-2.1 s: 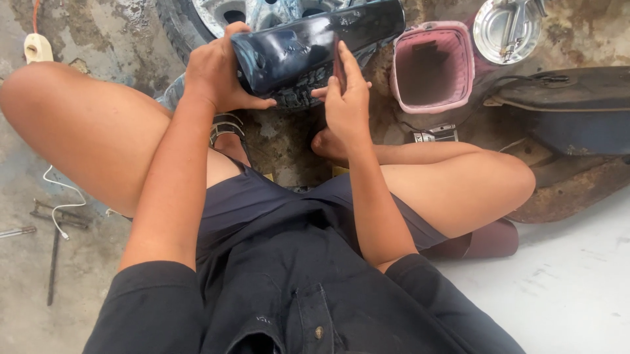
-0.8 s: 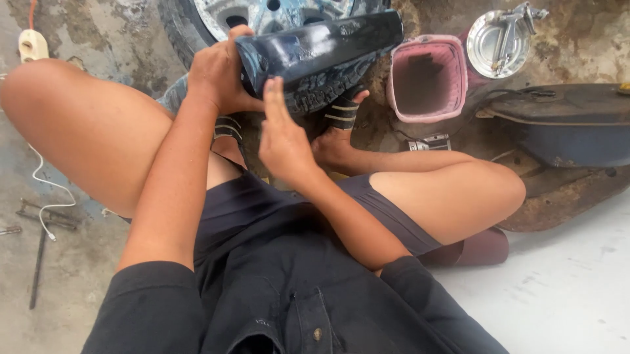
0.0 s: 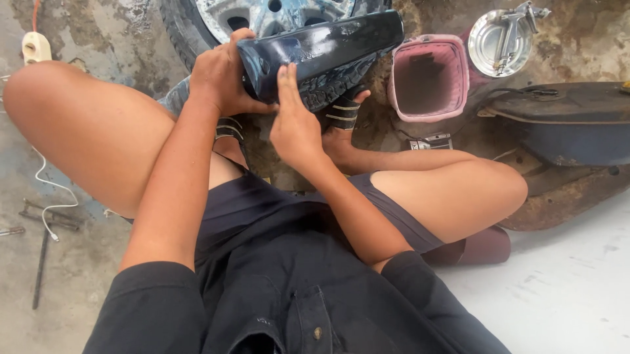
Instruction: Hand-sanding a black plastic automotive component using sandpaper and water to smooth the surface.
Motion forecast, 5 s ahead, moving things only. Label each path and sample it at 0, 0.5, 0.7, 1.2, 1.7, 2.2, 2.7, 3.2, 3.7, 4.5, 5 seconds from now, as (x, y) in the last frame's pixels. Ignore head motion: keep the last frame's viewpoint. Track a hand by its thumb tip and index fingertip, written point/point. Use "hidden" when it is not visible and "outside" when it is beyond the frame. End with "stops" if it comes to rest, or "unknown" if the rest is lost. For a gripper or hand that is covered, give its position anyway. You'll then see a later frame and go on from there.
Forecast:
folded reddish-brown sandpaper piece: (282, 79) (288, 80) (298, 79) (305, 80) (288, 79) (281, 77) (278, 85) (273, 86) (271, 88) (276, 68) (280, 75)
right hand: (285, 114)/(282, 67) (289, 106)/(287, 61) (305, 91)/(302, 67) (312, 83)/(311, 70) (285, 90)/(290, 58) (280, 85)/(287, 60) (278, 93)/(282, 67) (271, 99)/(275, 72) (270, 101)/(273, 74) (276, 79)/(281, 54) (277, 92)/(284, 69)

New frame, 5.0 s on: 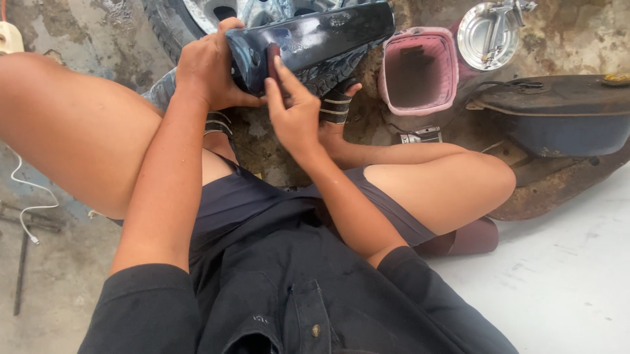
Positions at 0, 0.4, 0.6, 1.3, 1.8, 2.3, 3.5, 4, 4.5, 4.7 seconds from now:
folded reddish-brown sandpaper piece: (273, 65) (260, 83) (274, 55) (263, 77) (276, 54) (272, 60) (278, 58) (302, 40) (268, 67) (269, 63)
right hand: (270, 83)/(276, 59) (256, 101)/(267, 68) (271, 77)/(280, 48) (256, 103)/(268, 72) (271, 77)/(283, 47) (269, 85)/(279, 54) (275, 82)/(282, 51) (297, 61)/(310, 32) (265, 96)/(274, 63) (263, 91)/(272, 57)

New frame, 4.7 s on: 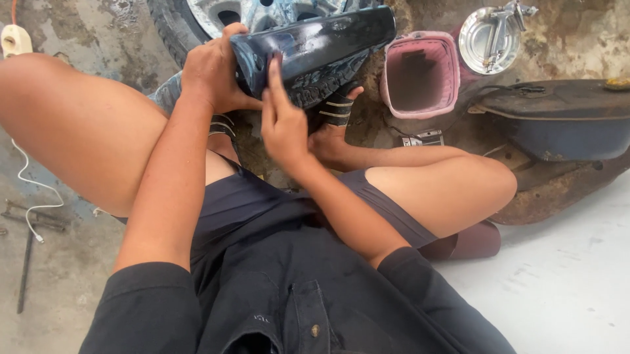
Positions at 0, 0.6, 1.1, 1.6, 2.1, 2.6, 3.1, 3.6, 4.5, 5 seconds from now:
folded reddish-brown sandpaper piece: (272, 69) (273, 68) (278, 79) (291, 72) (297, 79) (316, 76) (303, 86) (314, 82) (275, 84) (274, 82)
right hand: (266, 96)/(275, 63) (269, 92)/(279, 57) (290, 84)/(276, 64) (307, 83)/(288, 63) (304, 79)/(292, 73) (310, 81)/(325, 70) (295, 89)/(299, 66) (301, 82)/(305, 74) (288, 98)/(269, 87) (280, 100)/(274, 70)

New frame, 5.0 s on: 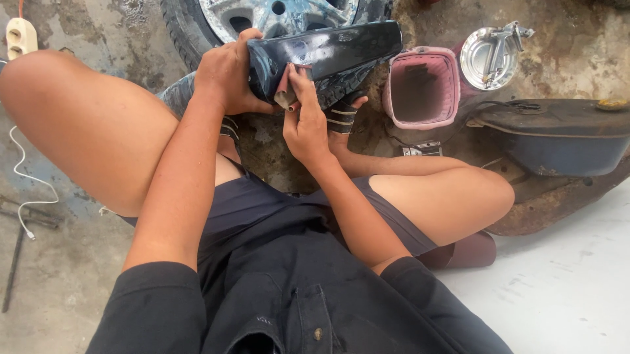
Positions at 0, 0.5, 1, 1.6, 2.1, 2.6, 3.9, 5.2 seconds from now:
folded reddish-brown sandpaper piece: (288, 86) (274, 99) (278, 88) (400, 93) (413, 40) (284, 84) (298, 80) (271, 91)
left hand: (277, 104)/(259, 37) (276, 91)/(259, 35) (279, 100)/(260, 35) (279, 107)/(257, 32) (282, 107)/(257, 32) (278, 101)/(258, 33) (282, 108)/(261, 35) (270, 83)/(259, 34)
right hand: (293, 103)/(289, 73) (278, 119)/(275, 92) (281, 106)/(280, 76) (401, 104)/(397, 100) (416, 45)/(423, 32) (280, 102)/(278, 74) (296, 105)/(294, 66) (275, 117)/(272, 78)

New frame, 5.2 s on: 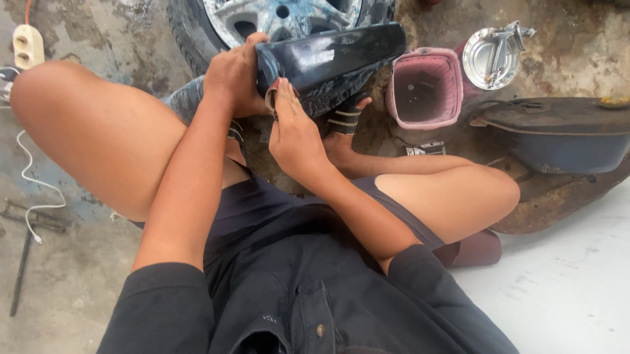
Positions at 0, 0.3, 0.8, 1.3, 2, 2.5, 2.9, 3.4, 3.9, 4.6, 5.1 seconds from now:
folded reddish-brown sandpaper piece: (278, 95) (289, 93) (294, 93) (301, 84) (293, 91) (288, 91) (306, 82) (309, 80) (289, 90) (356, 76) (290, 90)
left hand: (276, 87)/(265, 39) (277, 109)/(265, 42) (287, 113)/(266, 43) (286, 111)/(266, 40) (281, 109)/(265, 40) (279, 105)/(265, 40) (284, 112)/(266, 41) (285, 112)/(264, 39) (281, 110)/(264, 40) stops
right hand: (281, 120)/(278, 82) (293, 118)/(287, 83) (299, 119)/(292, 82) (309, 117)/(301, 68) (299, 126)/(294, 83) (300, 127)/(289, 86) (308, 111)/(307, 70) (316, 111)/(312, 67) (293, 112)/(293, 78) (360, 85)/(357, 66) (295, 118)/(288, 84)

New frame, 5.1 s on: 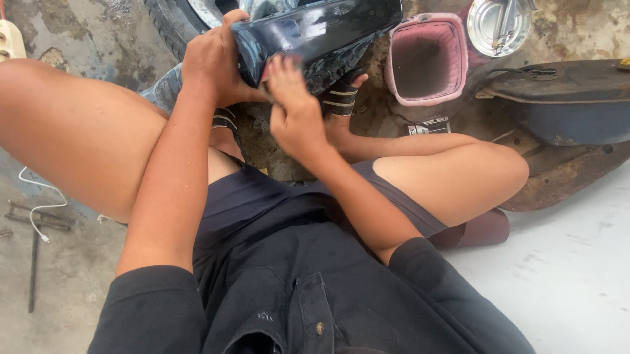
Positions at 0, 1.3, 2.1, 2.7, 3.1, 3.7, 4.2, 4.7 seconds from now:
folded reddish-brown sandpaper piece: (275, 72) (269, 68) (268, 75) (278, 69) (273, 71) (275, 74) (281, 66) (279, 56)
right hand: (283, 102)/(271, 65) (264, 92)/(265, 62) (265, 95)/(264, 67) (272, 89)/(273, 61) (268, 92)/(268, 64) (258, 98)/(268, 70) (229, 104)/(275, 58) (226, 99)/(275, 46)

